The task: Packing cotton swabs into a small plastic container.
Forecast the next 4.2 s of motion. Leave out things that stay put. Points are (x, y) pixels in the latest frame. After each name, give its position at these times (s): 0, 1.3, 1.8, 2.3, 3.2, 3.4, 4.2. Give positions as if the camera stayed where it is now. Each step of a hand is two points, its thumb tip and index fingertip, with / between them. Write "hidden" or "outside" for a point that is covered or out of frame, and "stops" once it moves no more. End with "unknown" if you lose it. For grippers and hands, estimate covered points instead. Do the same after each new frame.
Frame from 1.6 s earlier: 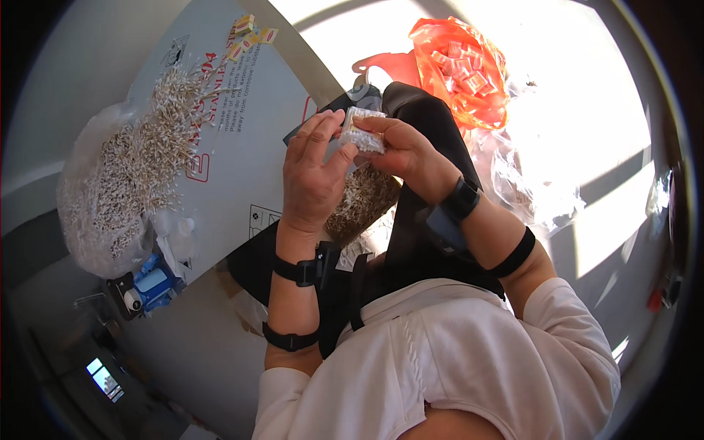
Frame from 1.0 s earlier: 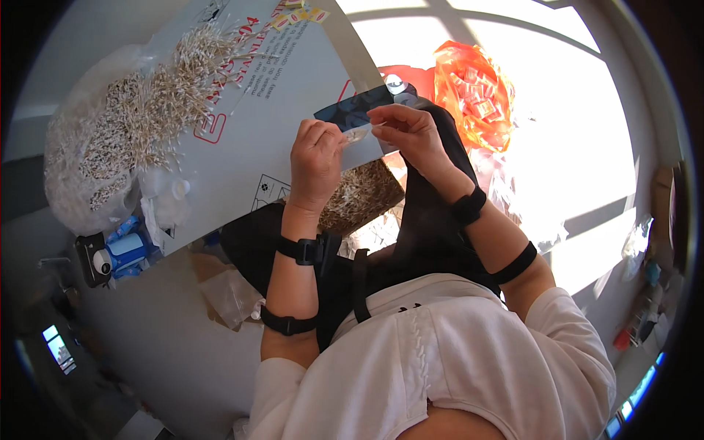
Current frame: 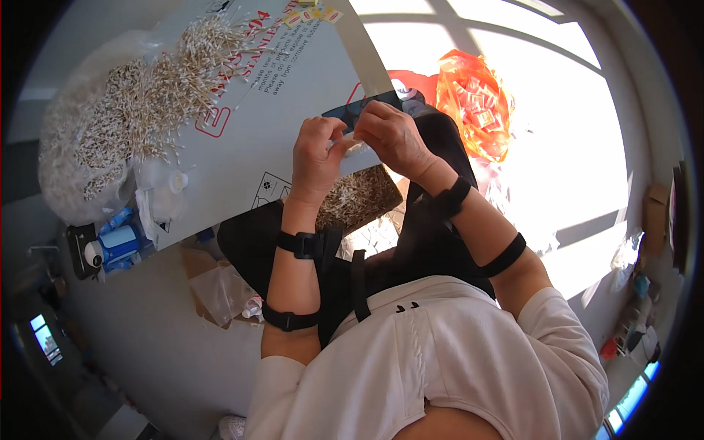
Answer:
left hand: (344, 139)/(340, 137) (358, 144)/(349, 140) (357, 152)/(348, 145) (348, 146)/(342, 147) (334, 151)/(330, 148) (343, 147)/(338, 143) (332, 142)/(332, 140)

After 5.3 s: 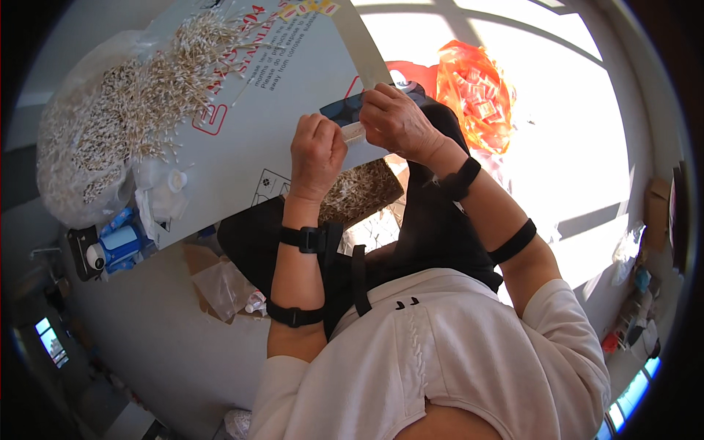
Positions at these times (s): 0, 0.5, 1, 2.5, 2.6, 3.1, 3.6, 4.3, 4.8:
filled cotton swab packet with yellow label: (352, 132) (348, 141) (345, 140) hidden (346, 151) (336, 151) (348, 243) (355, 233) (341, 207)
left hand: (335, 133)/(334, 135) (345, 171)/(342, 169) (371, 174)/(355, 137) (365, 117)/(342, 90) (335, 120)/(313, 105) (356, 161)/(339, 144) (386, 255)/(361, 236) (368, 255)/(352, 232) (357, 228)/(344, 200)
right hand: (373, 124)/(375, 121) (367, 146)/(371, 163) (364, 154)/(366, 163) (359, 170)/(358, 174) (360, 168)/(358, 170) (363, 191)/(356, 152) (360, 243)/(350, 219) (358, 231)/(349, 211) (349, 200)/(343, 182)

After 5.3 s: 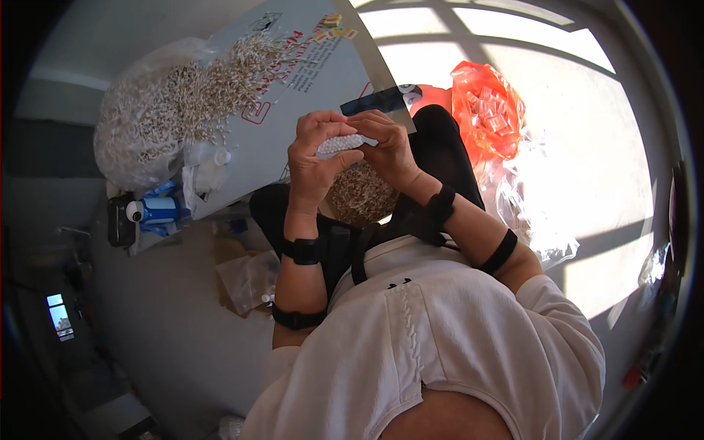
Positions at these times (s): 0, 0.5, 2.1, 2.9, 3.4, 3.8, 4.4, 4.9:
filled cotton swab packet with yellow label: (344, 144) (345, 137) (348, 137) (346, 139) (353, 135) (344, 129) (361, 140) (356, 148)
left hand: (360, 152)/(353, 132) (353, 134)/(355, 127) (359, 146)/(354, 119) (362, 149)/(356, 121) (335, 136)/(350, 120) (338, 126)/(331, 102) (344, 145)/(341, 110) (366, 158)/(356, 130)
right hand: (354, 148)/(345, 127) (349, 144)/(347, 128) (354, 143)/(350, 129) (354, 141)/(349, 124) (357, 139)/(351, 123) (353, 141)/(349, 128) (368, 147)/(356, 129) (370, 147)/(359, 128)

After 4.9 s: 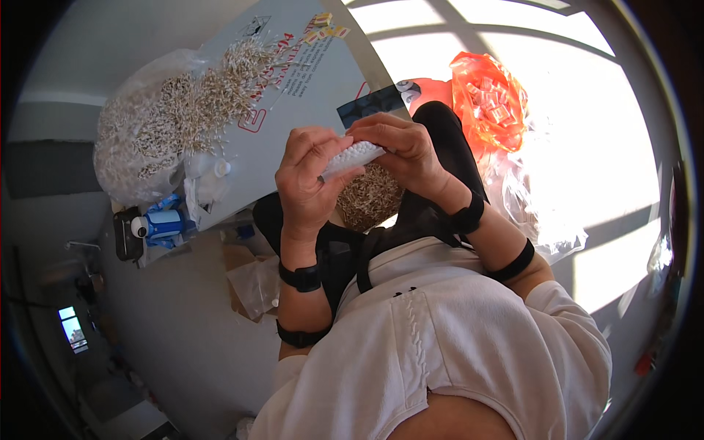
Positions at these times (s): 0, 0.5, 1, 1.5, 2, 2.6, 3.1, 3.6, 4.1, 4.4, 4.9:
filled cotton swab packet with yellow label: (352, 158) (353, 158) (347, 145) (344, 132) (355, 133) (360, 147) (362, 141) (360, 139) (364, 139) (406, 95) hidden
left hand: (363, 168)/(350, 141) (370, 163)/(355, 142) (357, 158)/(340, 135) (347, 141)/(335, 123) (357, 137)/(352, 130) (363, 146)/(356, 146) (364, 153)/(357, 138) (362, 145)/(357, 133) (360, 147)/(354, 142) (347, 142)/(339, 137) (288, 146)/(285, 150)
right hand: (367, 156)/(354, 137) (362, 159)/(352, 138) (357, 157)/(354, 138) (357, 143)/(351, 126) (362, 132)/(362, 127) (364, 145)/(373, 143) (373, 143)/(366, 130) (371, 141)/(367, 132) (377, 139)/(376, 136) (418, 98)/(423, 99) (461, 95)/(459, 91)

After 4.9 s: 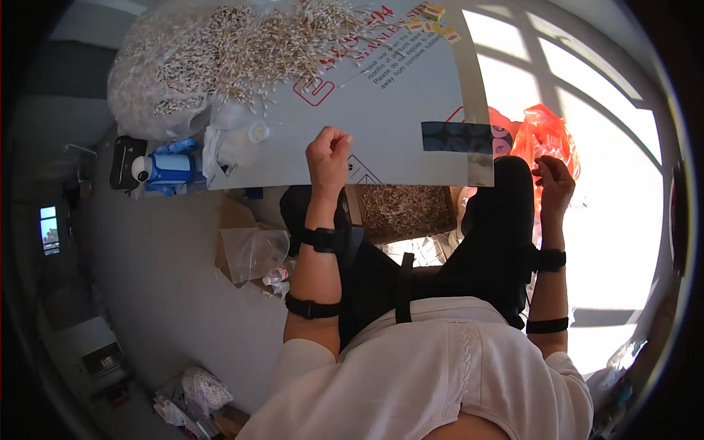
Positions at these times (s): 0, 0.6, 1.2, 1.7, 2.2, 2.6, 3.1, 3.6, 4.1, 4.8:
small empty clear plastic bag: hidden hidden hidden (233, 155) (216, 161) (406, 202) (464, 175) (498, 185) (521, 177) (534, 142)
left hand: (348, 137)/(342, 140) (252, 144)/(246, 139) (244, 136)/(241, 138) (255, 154)/(246, 165) (226, 161)/(224, 162) (403, 194)/(398, 187) (436, 171)/(439, 176) (468, 175)/(459, 181) (485, 177)/(475, 179) (504, 123)/(502, 122)
right hand: (541, 163)/(541, 157) (457, 171)/(454, 169) (451, 172)/(449, 169) (449, 175)/(447, 173) (444, 174)/(442, 172) (408, 203)/(403, 184) (457, 175)/(463, 175) (471, 173)/(472, 180) (495, 175)/(494, 177) (508, 159)/(496, 168)

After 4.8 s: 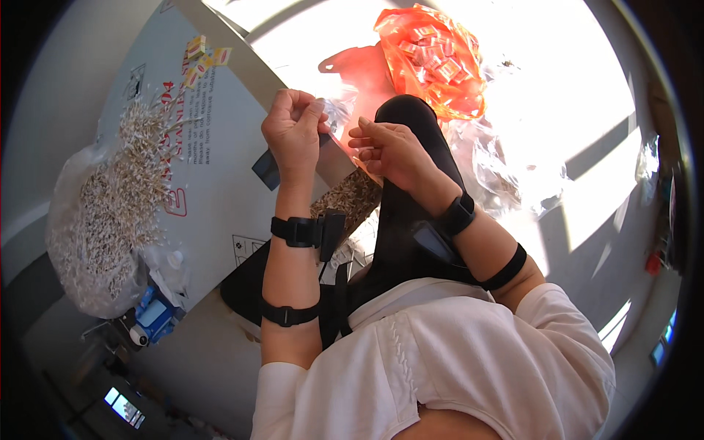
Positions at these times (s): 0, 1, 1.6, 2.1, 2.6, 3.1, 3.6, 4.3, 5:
small empty clear plastic bag: (336, 114) (328, 115) (322, 119) (309, 128) stops
handful of loose cotton swabs: hidden hidden hidden hidden (151, 181) (144, 180) (216, 150) stops
left hand: (319, 97)/(315, 99) (316, 105)/(317, 96) (307, 116)/(300, 112) (215, 172)/(208, 172) (166, 166)/(158, 183) (150, 172)/(146, 176) (205, 182)/(194, 181) (223, 177)/(219, 178) (230, 167)/(218, 160)
right hand: (356, 123)/(353, 140) (338, 124)/(338, 127) (329, 145)/(340, 149) (274, 174)/(274, 163) (263, 170)/(254, 162) (257, 180)/(250, 173) (255, 182)/(252, 177) (253, 124)/(258, 118) (253, 157)/(253, 146)

